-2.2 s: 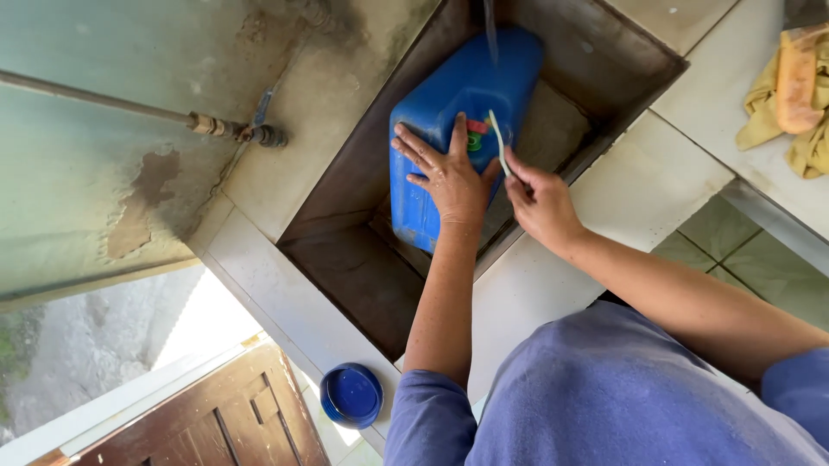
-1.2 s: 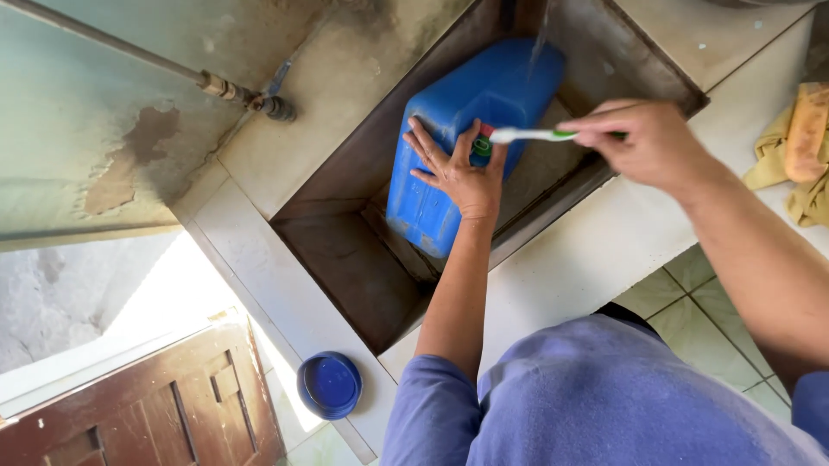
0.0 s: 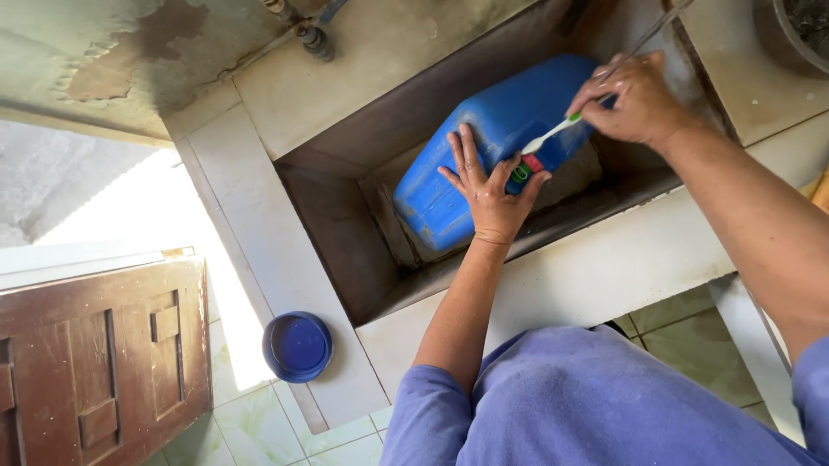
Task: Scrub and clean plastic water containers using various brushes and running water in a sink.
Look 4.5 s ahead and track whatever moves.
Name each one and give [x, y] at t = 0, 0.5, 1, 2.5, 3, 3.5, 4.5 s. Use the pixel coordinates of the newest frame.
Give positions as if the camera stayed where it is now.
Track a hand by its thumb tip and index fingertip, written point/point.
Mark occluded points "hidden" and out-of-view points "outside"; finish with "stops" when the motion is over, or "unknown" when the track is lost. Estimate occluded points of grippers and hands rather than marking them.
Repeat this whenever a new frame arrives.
blue plastic water container with spigot: [495, 145] [500, 149] [509, 131] [490, 186] [536, 133] [545, 165] [578, 163]
white and green toothbrush: [563, 126] [557, 175] [543, 168] [666, 17] [552, 173] [539, 209] [536, 200]
left hand: [545, 177]/[519, 166] [536, 172]/[510, 165] [510, 179]/[484, 147] [493, 202]/[491, 185] [516, 142]/[502, 117] [530, 155]/[518, 171] [552, 164]/[540, 168]
right hand: [577, 111]/[573, 119] [577, 183]/[563, 180] [562, 191]/[553, 174] [680, 38]/[673, 34] [558, 196]/[552, 167] [541, 230]/[529, 219] [535, 212]/[525, 194]

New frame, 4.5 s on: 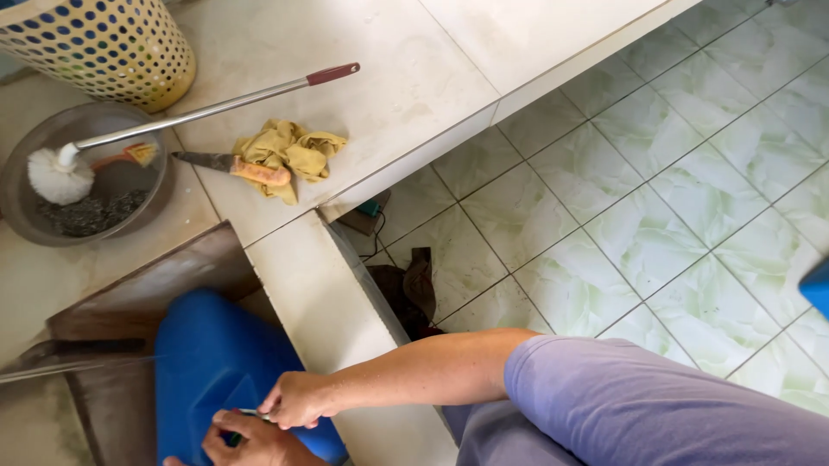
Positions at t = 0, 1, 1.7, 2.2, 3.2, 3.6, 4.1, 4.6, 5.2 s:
blue plastic water container with spigot: [233, 382] [187, 384] [177, 398] [179, 404] [178, 392] [187, 374] [197, 365] [191, 357] [192, 347]
white and green toothbrush: [266, 416] [225, 437] [195, 444] [227, 453] [228, 430] [224, 403] [200, 403] [195, 408] [202, 422]
left hand: [215, 420]/[224, 421] [221, 424]/[211, 425] [204, 436]/[197, 431] [206, 435]/[199, 433] [225, 425]/[202, 437] [240, 416]/[214, 435] [250, 411]/[213, 432] [250, 408]/[195, 439] [256, 396]/[205, 460]
right hand: [273, 423]/[259, 423] [262, 430]/[241, 429] [241, 429]/[218, 429] [270, 435]/[242, 434] [253, 408]/[249, 415] [244, 381]/[241, 380] [228, 376]/[237, 371] [190, 391]/[194, 381] [209, 398]/[210, 395]

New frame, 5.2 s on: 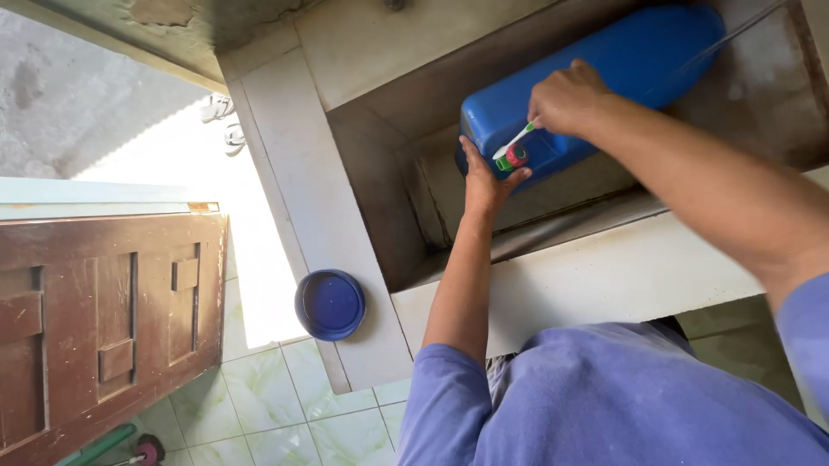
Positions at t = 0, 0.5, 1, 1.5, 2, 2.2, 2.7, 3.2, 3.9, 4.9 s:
blue plastic water container with spigot: [586, 93] [580, 94] [527, 120] [558, 82] [545, 85] [539, 68] [564, 72] [575, 127] [550, 162] [586, 122]
white and green toothbrush: [525, 132] [558, 112] outside outside stops
left hand: [526, 170]/[454, 133] [528, 168]/[459, 135] [573, 125]/[547, 91] [470, 79]/[450, 68] [613, 82]/[601, 30] [622, 48]/outside [601, 77]/[604, 28] [473, 138]/[493, 156] [433, 145]/[444, 160] [555, 31]/[535, 64]
right hand: [533, 127]/[531, 125] [568, 110]/[577, 109] [758, 24]/[753, 10] [646, 11]/[623, 16] [608, 22]/outside [630, 25]/outside [648, 45]/[671, 6] [697, 36]/[683, 52] [682, 132]/[724, 121] [601, 178]/[681, 113]

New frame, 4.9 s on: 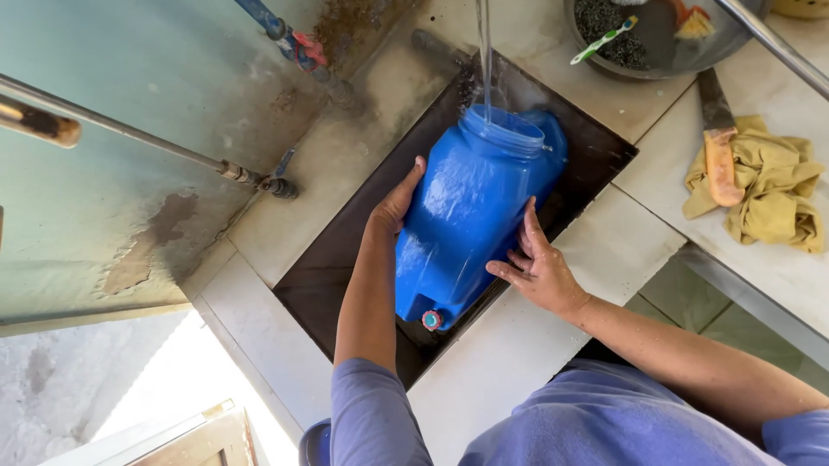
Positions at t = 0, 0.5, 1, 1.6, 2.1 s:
blue plastic water container with spigot: [473, 217] [458, 267] [431, 311] [432, 265] [437, 246]
white and green toothbrush: [604, 40] [604, 40] [522, 112] [662, 92] [474, 185]
left hand: [422, 158]/[430, 174] [484, 215]/[460, 163] [467, 251]/[436, 247] [474, 167]/[450, 178] [477, 161]/[453, 174]
right hand: [491, 267]/[535, 198] [480, 272]/[500, 237] [500, 97]/[497, 79] [646, 73]/[648, 79] [500, 195]/[491, 186]

